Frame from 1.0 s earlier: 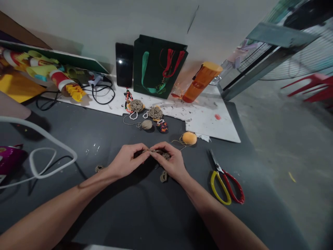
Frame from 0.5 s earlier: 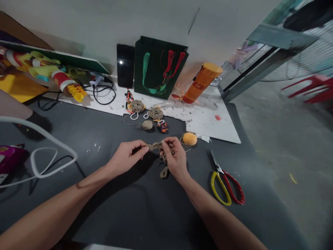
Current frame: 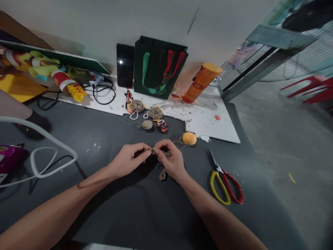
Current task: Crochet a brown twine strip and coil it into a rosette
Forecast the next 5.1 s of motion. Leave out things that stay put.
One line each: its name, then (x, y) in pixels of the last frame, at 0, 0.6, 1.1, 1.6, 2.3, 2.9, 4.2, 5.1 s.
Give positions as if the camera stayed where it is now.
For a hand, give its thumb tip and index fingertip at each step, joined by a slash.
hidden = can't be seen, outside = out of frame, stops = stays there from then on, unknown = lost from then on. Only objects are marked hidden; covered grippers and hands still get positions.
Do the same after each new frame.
brown crocheted twine strip: (157, 153) (155, 148) (157, 146) (154, 153) (154, 150) (155, 148) (142, 155) (137, 174)
left hand: (150, 152)/(151, 155) (148, 149)/(149, 153) (147, 148)/(148, 151) (150, 152)/(149, 158) (151, 152)/(144, 162) (146, 143)/(148, 148) (121, 144)/(121, 154) (140, 188)/(148, 174)
right hand: (155, 148)/(157, 151) (159, 146)/(155, 143) (162, 143)/(161, 144) (153, 151)/(151, 150) (154, 150)/(152, 147) (158, 146)/(156, 148) (159, 202)/(157, 189) (175, 176)/(171, 173)

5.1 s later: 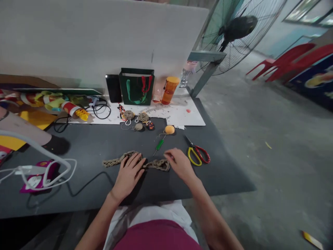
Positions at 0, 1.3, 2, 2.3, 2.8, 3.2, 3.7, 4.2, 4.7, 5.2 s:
brown crocheted twine strip: (139, 161) (144, 148) (131, 152) (128, 151) (128, 149) (128, 151) (127, 153) (133, 158) stops
white hot glue gun with black cord: (94, 101) (94, 101) (94, 101) (96, 101) (101, 100) (103, 97) (103, 98) (124, 115) (137, 117) (159, 128)
red and white paper cup toy with yellow tail: (73, 110) (73, 110) (73, 110) (73, 110) (73, 110) (73, 110) (82, 123) (63, 147) (65, 144) (72, 128)
left hand: (143, 169)/(147, 160) (155, 145)/(159, 143) (106, 113)/(107, 110) (100, 105)/(97, 101) (102, 103)/(97, 101) (101, 101)/(101, 99) (104, 109)/(100, 101) (121, 130)/(115, 116) (81, 140)/(63, 134) (80, 127)/(74, 119)
right hand: (164, 156)/(161, 155) (153, 147)/(154, 148) (135, 148)/(134, 148) (132, 149)/(130, 151) (131, 149)/(129, 152) (131, 149)/(129, 152) (131, 149)/(129, 150) (120, 127)/(120, 122) (126, 126)/(122, 125) (148, 134)/(141, 136)

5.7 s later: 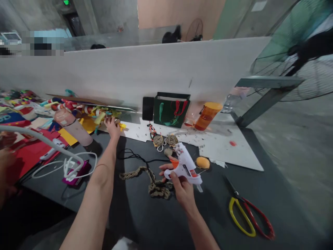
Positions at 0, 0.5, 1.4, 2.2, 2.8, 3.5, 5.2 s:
white hot glue gun with black cord: (185, 165) (189, 161) outside outside hidden hidden (217, 242)
left hand: (117, 124)/(115, 116) (141, 135)/(141, 133) (136, 161)/(138, 158) (133, 188)/(132, 178) (115, 212)/(114, 192) (154, 233)/(160, 228) (38, 195)/(39, 178)
right hand: (170, 169)/(163, 162) (176, 166)/(167, 168) (215, 209)/(217, 201) (176, 213)/(169, 211) unknown

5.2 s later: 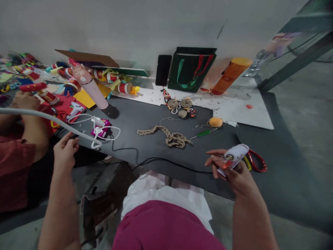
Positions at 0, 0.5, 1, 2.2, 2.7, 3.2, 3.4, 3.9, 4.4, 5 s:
brown crocheted twine strip: (170, 137) (170, 137) (170, 137) (170, 137) (170, 137) (170, 137) (170, 137) (166, 138) (161, 144) (169, 162)
white hot glue gun with black cord: (234, 157) (237, 161) (230, 159) (222, 156) (231, 157) (220, 144) (211, 143) (214, 140) (216, 142) (217, 144)
left hand: (77, 140)/(73, 130) (89, 131)/(87, 128) (97, 131)/(94, 130) unknown
right hand: (213, 158)/(209, 154) (212, 161)/(209, 156) (205, 161)/(206, 156) (199, 158)/(201, 155) (205, 158)/(205, 154) (212, 154)/(213, 155) (205, 150)/(206, 152) (210, 146)/(213, 145) (219, 150)/(221, 149) (190, 153)/(174, 163)

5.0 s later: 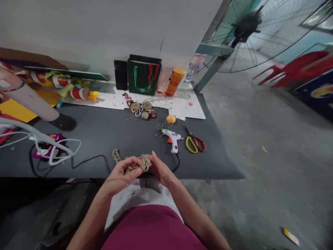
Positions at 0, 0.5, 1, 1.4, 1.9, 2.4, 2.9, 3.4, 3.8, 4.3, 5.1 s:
brown crocheted twine strip: (134, 166) (141, 173) (139, 158) (132, 158) (137, 161) (123, 164) stops
left hand: (144, 169)/(142, 169) (145, 181)/(144, 179) (143, 161)/(145, 155) (146, 152)/(150, 154) (151, 159)/(151, 157) (149, 154)/(149, 159) (150, 160)/(151, 158) (153, 163)/(151, 160) (154, 162)/(152, 160) (154, 162)/(152, 160) (151, 166)/(158, 157)
right hand: (151, 151)/(140, 165) (158, 147)/(157, 139) (161, 151)/(161, 143) (149, 158)/(150, 150) (154, 151)/(154, 154) (153, 158)/(148, 156) (152, 158)/(151, 157) (156, 161)/(154, 161) (156, 164)/(152, 165) (155, 165)/(149, 168) (153, 164)/(153, 161)

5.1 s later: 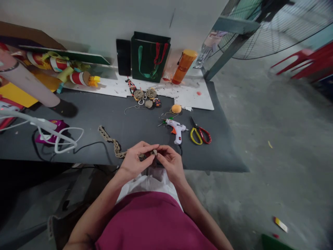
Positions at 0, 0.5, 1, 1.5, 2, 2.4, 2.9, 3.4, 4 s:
left hand: (154, 155)/(161, 147) (155, 154)/(160, 144) (152, 153)/(157, 141) (153, 155)/(159, 142) (155, 157)/(162, 143) (155, 155)/(158, 142) stops
right hand: (156, 153)/(156, 150) (157, 153)/(159, 152) (156, 155)/(157, 152) (158, 157)/(160, 154) (161, 158)/(163, 154) (158, 160)/(161, 156) (159, 158)/(162, 155) (160, 158)/(160, 154) (157, 160)/(157, 154)

